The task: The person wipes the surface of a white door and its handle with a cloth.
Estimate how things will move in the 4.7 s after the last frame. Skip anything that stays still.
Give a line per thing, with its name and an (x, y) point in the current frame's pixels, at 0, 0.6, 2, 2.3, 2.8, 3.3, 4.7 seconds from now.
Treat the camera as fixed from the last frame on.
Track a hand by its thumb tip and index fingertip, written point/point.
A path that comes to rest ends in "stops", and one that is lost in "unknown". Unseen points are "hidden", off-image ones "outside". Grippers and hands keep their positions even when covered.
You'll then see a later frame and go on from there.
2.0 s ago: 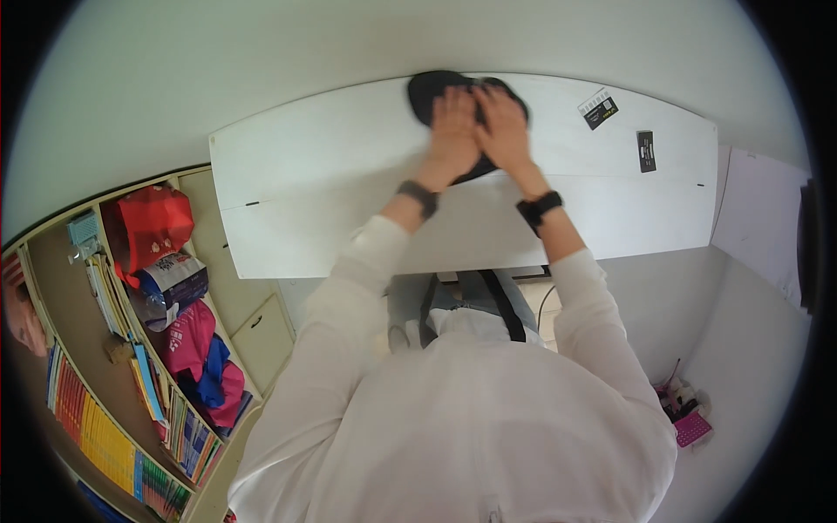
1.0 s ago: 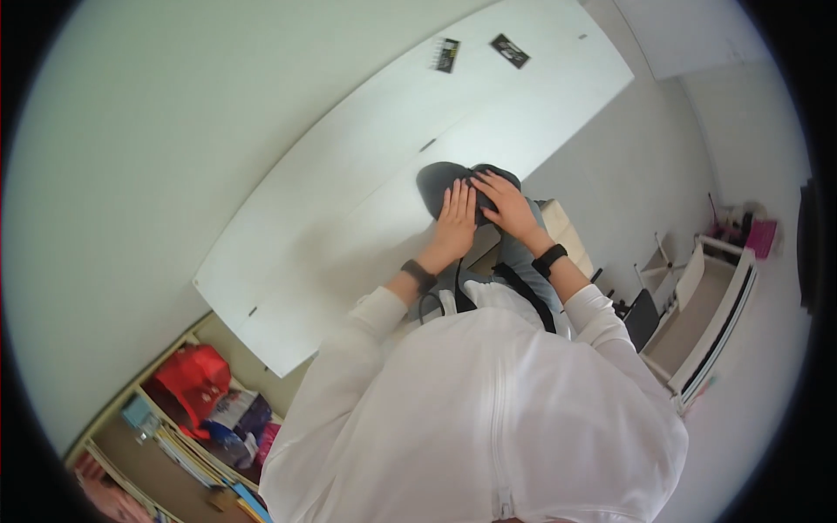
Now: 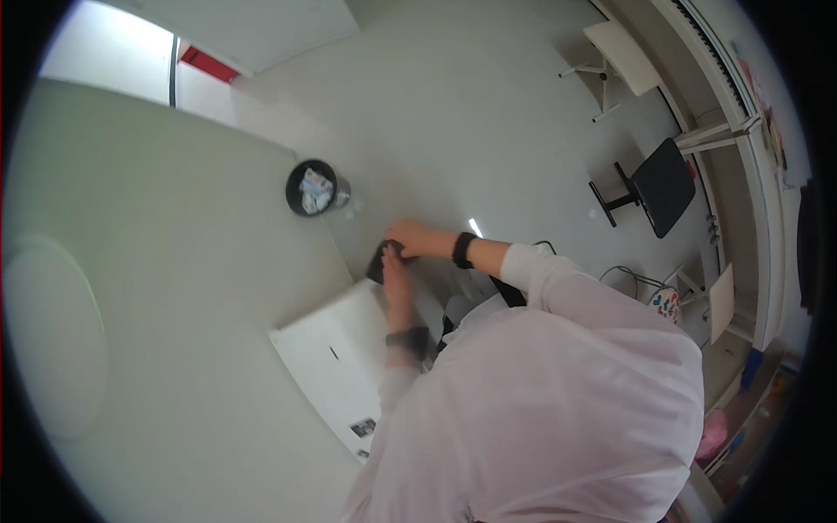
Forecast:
dark gray and purple cloth: (386, 260) (429, 101) outside outside outside (211, 42) (143, 67)
white door with ornate handle: (255, 26) (255, 26) outside outside (151, 37) (144, 56) (104, 44)
left hand: (406, 272)/(388, 250) (413, 101)/(409, 76) outside (235, 10)/(215, 10) (217, 45)/(204, 56) (189, 83)/(193, 90) (151, 64)/(143, 87)
right hand: (403, 254)/(390, 244) (420, 96)/(418, 85) outside outside outside (208, 42)/(200, 49) (148, 59)/(128, 64)

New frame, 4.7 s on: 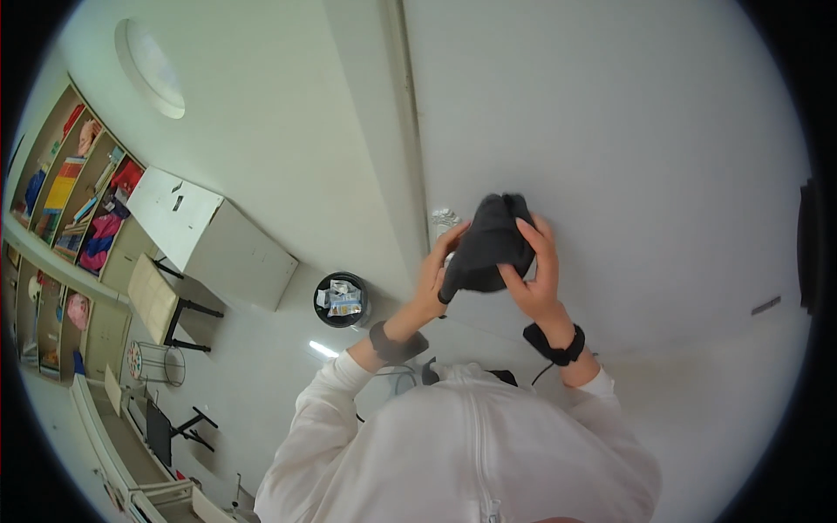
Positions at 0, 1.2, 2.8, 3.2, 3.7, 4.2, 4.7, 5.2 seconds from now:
dark gray and purple cloth: (489, 245) (462, 201) (464, 227) (521, 203) (550, 169) (499, 157) (492, 141) (481, 114)
left hand: (454, 264)/(466, 226) (443, 229)/(450, 199) (446, 258)/(451, 233) (495, 244)/(491, 236) (513, 223)/(512, 178) (484, 212)/(465, 171) (495, 190)/(479, 151) (480, 167)/(446, 129)
right hand: (501, 261)/(515, 219) (473, 200)/(469, 160) (460, 228)/(470, 193) (507, 217)/(515, 175) (525, 169)/(567, 123) (473, 153)/(472, 109) (459, 139)/(449, 91) (446, 106)/(441, 59)

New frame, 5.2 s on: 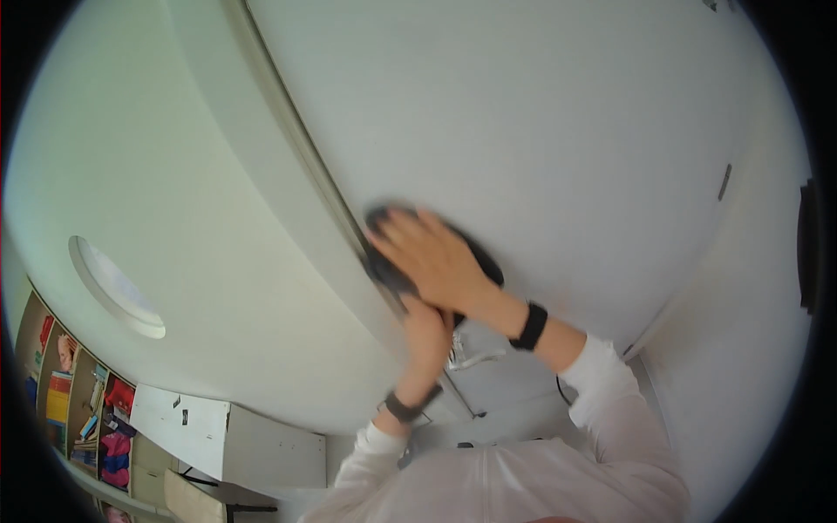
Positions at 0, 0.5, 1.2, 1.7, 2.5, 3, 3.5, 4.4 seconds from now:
dark gray and purple cloth: (425, 259) (462, 86) (453, 97) outside (416, 45) (608, 62) (570, 225) (677, 58)
left hand: (445, 300)/(402, 284) (480, 154)/(425, 122) (444, 187)/(400, 131) (407, 94)/(343, 18) (424, 139)/(377, 74) (597, 142)/(584, 78) (575, 282)/(557, 256) (668, 106)/(654, 56)
right hand: (396, 270)/(373, 233) (431, 109)/(425, 22) (409, 81)/(395, 17) outside (356, 36)/outside (568, 36)/outside (547, 223)/(523, 201) (660, 20)/outside

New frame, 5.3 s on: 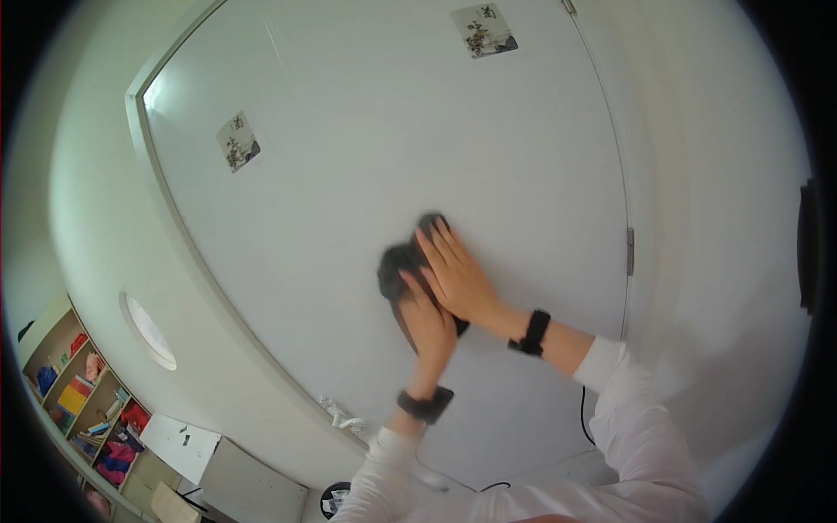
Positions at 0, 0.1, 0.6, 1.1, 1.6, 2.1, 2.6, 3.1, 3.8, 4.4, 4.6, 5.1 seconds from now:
dark gray and purple cloth: (417, 275) (384, 228) (463, 184) (575, 169) (596, 241) (610, 234) (599, 260) (597, 260) (595, 265) (575, 317) (554, 307) (400, 314)
left hand: (443, 293)/(401, 270) (417, 248)/(365, 225) (487, 206)/(456, 167) (593, 197)/(585, 154) (587, 283)/(587, 243) (608, 259)/(620, 218) (595, 273)/(611, 236) (595, 274)/(606, 237) (591, 271)/(613, 238) (570, 320)/(593, 297) (544, 307)/(566, 282) (399, 319)/(370, 301)
right hand: (425, 272)/(423, 233) (388, 216)/(389, 170) (465, 171)/(467, 126) (590, 154)/(599, 120) (607, 231)/(627, 199) (608, 278)/(616, 258) (491, 434)/(515, 427) (498, 500)/(511, 496) (486, 485)/(492, 476) (553, 394)/(552, 371) (554, 350)/(555, 327) (400, 322)/(390, 304)

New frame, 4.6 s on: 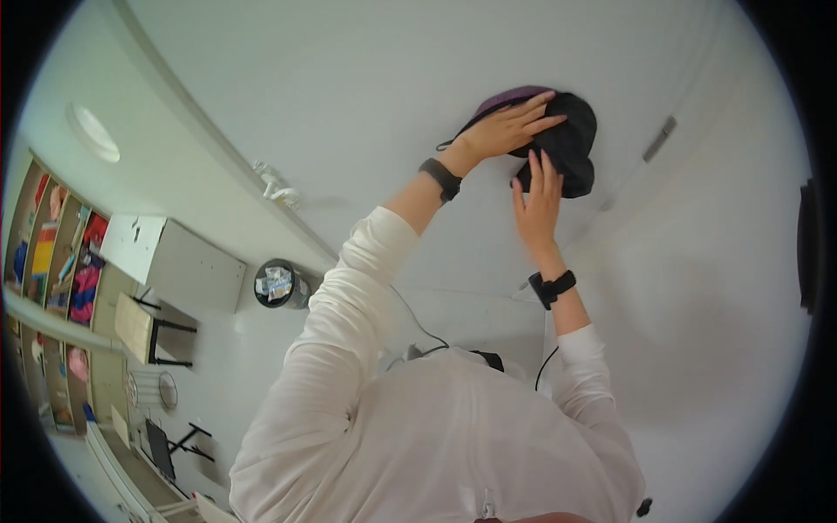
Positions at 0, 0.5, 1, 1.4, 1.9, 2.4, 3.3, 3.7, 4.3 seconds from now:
dark gray and purple cloth: (539, 136) (359, 75) (341, 135) (372, 162) (392, 167) (380, 157) (414, 175) (379, 186) (389, 175)
left hand: (527, 130)/(564, 118) (357, 83)/(327, 55) (341, 134)/(315, 133) (384, 166)/(364, 163) (410, 174)/(390, 171) (406, 162)/(375, 157) (439, 195)/(433, 193) (387, 197)/(382, 195) (396, 184)/(390, 173)
right hand: (519, 181)/(531, 156) (355, 84)/(348, 60) (338, 151)/(319, 144) (366, 181)/(343, 173) (380, 187)/(363, 174) (365, 170)/(353, 158) (384, 192)/(369, 180) (377, 200)/(367, 193) (386, 189)/(373, 176)

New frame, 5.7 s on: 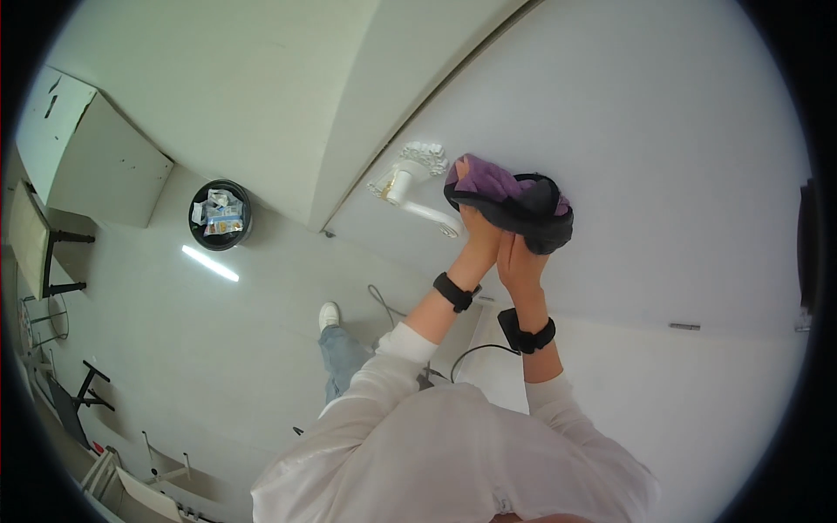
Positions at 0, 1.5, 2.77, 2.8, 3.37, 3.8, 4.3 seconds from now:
dark gray and purple cloth: (511, 203) (609, 286) (414, 231) (411, 232) (533, 203) (405, 211) (494, 194)
left hand: (503, 190)/(483, 172) (587, 289)/(592, 281) (445, 243)/(431, 230) (443, 243)/(430, 231) (535, 213)/(522, 178) (440, 237)/(431, 220) (498, 213)/(472, 182)
right hand: (507, 224)/(517, 201) (600, 296)/(608, 283) (418, 259)/(417, 244) (414, 260)/(412, 245) (494, 254)/(525, 216) (406, 247)/(406, 225) (468, 247)/(476, 215)

